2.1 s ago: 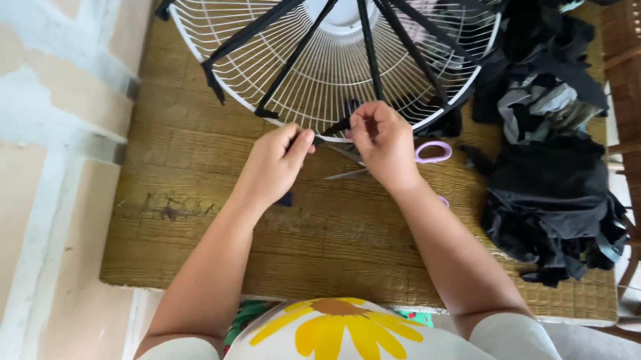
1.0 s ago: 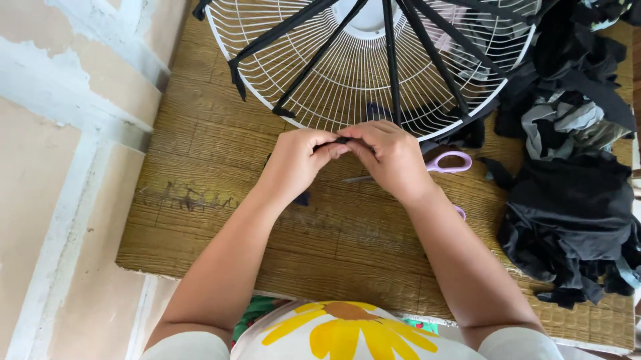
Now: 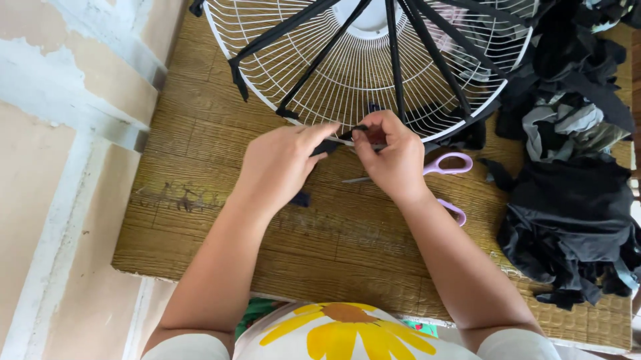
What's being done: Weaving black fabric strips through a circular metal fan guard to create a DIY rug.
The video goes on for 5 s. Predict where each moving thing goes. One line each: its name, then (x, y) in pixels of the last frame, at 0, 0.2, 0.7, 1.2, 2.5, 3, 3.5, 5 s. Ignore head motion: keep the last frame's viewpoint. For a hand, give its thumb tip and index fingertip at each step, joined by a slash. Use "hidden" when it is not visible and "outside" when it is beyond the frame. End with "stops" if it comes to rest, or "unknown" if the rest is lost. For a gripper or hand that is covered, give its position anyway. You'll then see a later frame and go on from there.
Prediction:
black fabric strip: (327, 146) (340, 144) (338, 141) (337, 141) (344, 140) stops
left hand: (324, 157)/(333, 134) (335, 154)/(332, 145) (334, 142)/(336, 134) (341, 149)/(333, 127) (350, 144)/(341, 131) (350, 143)/(336, 136) (349, 141)/(339, 133) (347, 139)/(345, 138)
right hand: (355, 133)/(365, 126) (357, 135)/(367, 126) (367, 136)/(377, 129) (372, 131)/(371, 120) (359, 137)/(358, 127) (353, 147)/(358, 135) (359, 145)/(362, 132) (365, 144)/(367, 139)

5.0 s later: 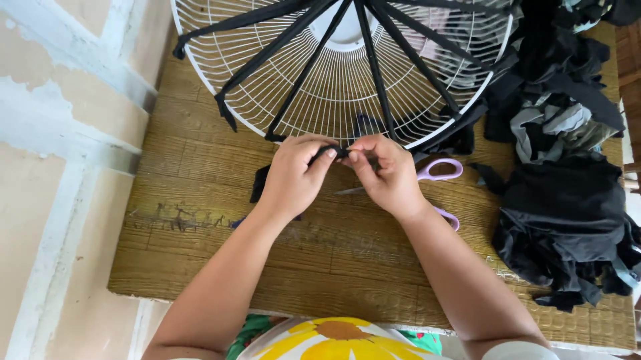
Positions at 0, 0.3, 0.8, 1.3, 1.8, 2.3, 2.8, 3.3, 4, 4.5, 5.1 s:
white wire fan guard: (343, 63) (343, 63) (343, 63) (343, 63) (343, 63) (343, 63) (343, 63) (368, 55) (362, 53) (371, 45) (383, 48)
black fabric strip: (330, 151) (326, 154) (324, 158) (340, 155) (339, 153) (340, 159) (325, 176) (322, 132) (359, 115) (397, 79) (350, 71)
left hand: (334, 152)/(333, 151) (336, 155)/(334, 151) (341, 163)/(332, 155) (334, 157)/(335, 147) (336, 154)/(332, 146) (333, 174)/(324, 173) (324, 201)/(321, 181) (224, 156)/(248, 175) (254, 137)/(289, 138) (291, 135)/(304, 135) (280, 122)/(284, 116)
right hand: (353, 156)/(354, 150) (350, 164)/(351, 158) (346, 164)/(351, 158) (351, 162)/(350, 155) (348, 154)/(345, 143) (359, 138)/(358, 131) (356, 141)/(353, 129) (439, 128)/(422, 129) (365, 161)/(339, 144) (419, 137)/(397, 117) (449, 131)/(415, 127)

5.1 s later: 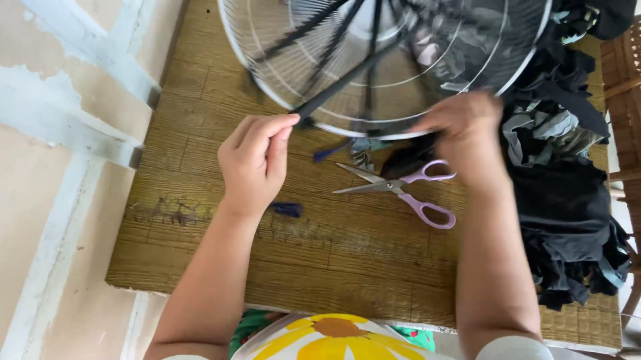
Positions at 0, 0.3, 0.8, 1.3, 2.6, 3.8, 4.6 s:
white wire fan guard: (383, 54) (369, 62) (358, 65) (357, 67) (363, 66) stops
black fabric strip: (353, 75) (356, 56) (334, 61) (311, 50) (357, 83) (321, 63) (347, 69)
lilac-handled scissors: (395, 186) (395, 186) (395, 186) (395, 186) (395, 186) (378, 193) (389, 185)
left hand: (285, 123)/(289, 117) (297, 130)/(304, 122) (288, 125)/(296, 117) (280, 118)/(284, 106) (319, 157)/(333, 145) (303, 153)/(316, 123) (323, 168)/(329, 120)
right hand: (446, 134)/(413, 130) (425, 124)/(408, 104) (408, 147)/(381, 148) (380, 163)/(373, 137) (345, 163)/(346, 153) (423, 215)/(417, 186) (412, 215)/(413, 191)

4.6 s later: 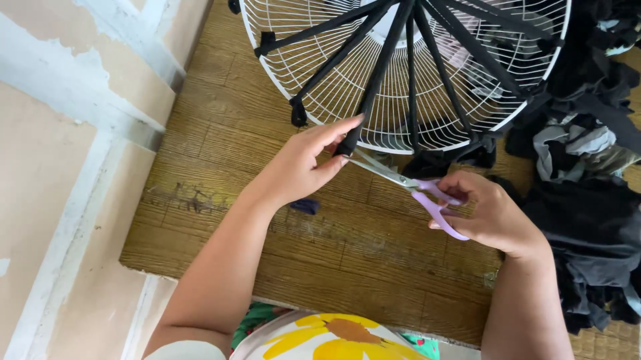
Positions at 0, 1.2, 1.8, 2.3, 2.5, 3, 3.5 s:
black fabric strip: (384, 62) (387, 70) (394, 74) (390, 73) (388, 64) (370, 45) (381, 40)
lilac-handled scissors: (413, 185) (392, 187) (390, 197) (391, 200) (400, 188) (395, 191) (395, 191)
left hand: (347, 161)/(360, 114) (351, 170)/(364, 160) (357, 182)/(370, 174) (355, 181)/(368, 172) (353, 163)/(361, 154) (333, 134)/(341, 120) (347, 138)/(352, 121)
right hand: (432, 219)/(435, 193) (416, 216)/(414, 198) (404, 235)/(407, 208) (406, 238)/(413, 213) (421, 225)/(421, 201) (432, 200)/(423, 170) (384, 104)/(385, 99)

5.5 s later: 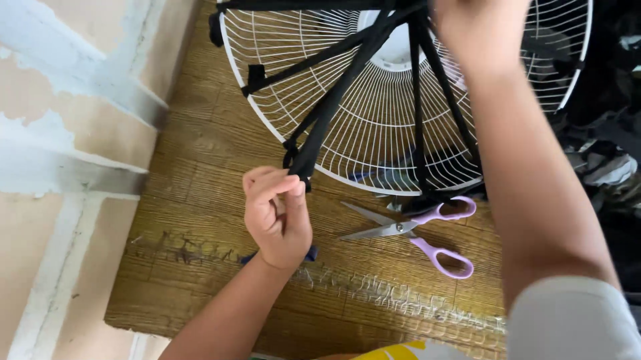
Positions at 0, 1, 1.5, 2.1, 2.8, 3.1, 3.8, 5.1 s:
white wire fan guard: (403, 84) (403, 84) (403, 84) (403, 94) (403, 104) (409, 114) stops
black fabric strip: (346, 80) (375, 86) (369, 91) (342, 89) (383, 111) (394, 129) (392, 125) (359, 111)
left hand: (304, 183)/(299, 181) (336, 202)/(344, 203) (338, 200)/(345, 202) (293, 183)/(299, 180) (367, 216)/(364, 196) (372, 238)/(359, 234) (352, 197)/(355, 188) (346, 202)/(335, 192)

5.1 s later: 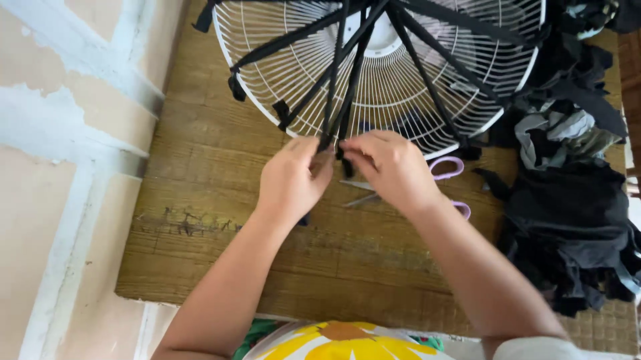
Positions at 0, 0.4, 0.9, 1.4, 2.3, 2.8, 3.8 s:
right hand: (350, 154)/(346, 144) (351, 153)/(348, 145) (345, 159)/(344, 150) (346, 153)/(349, 144) (342, 161)/(347, 149) (360, 146)/(362, 137) (342, 156)/(343, 148)

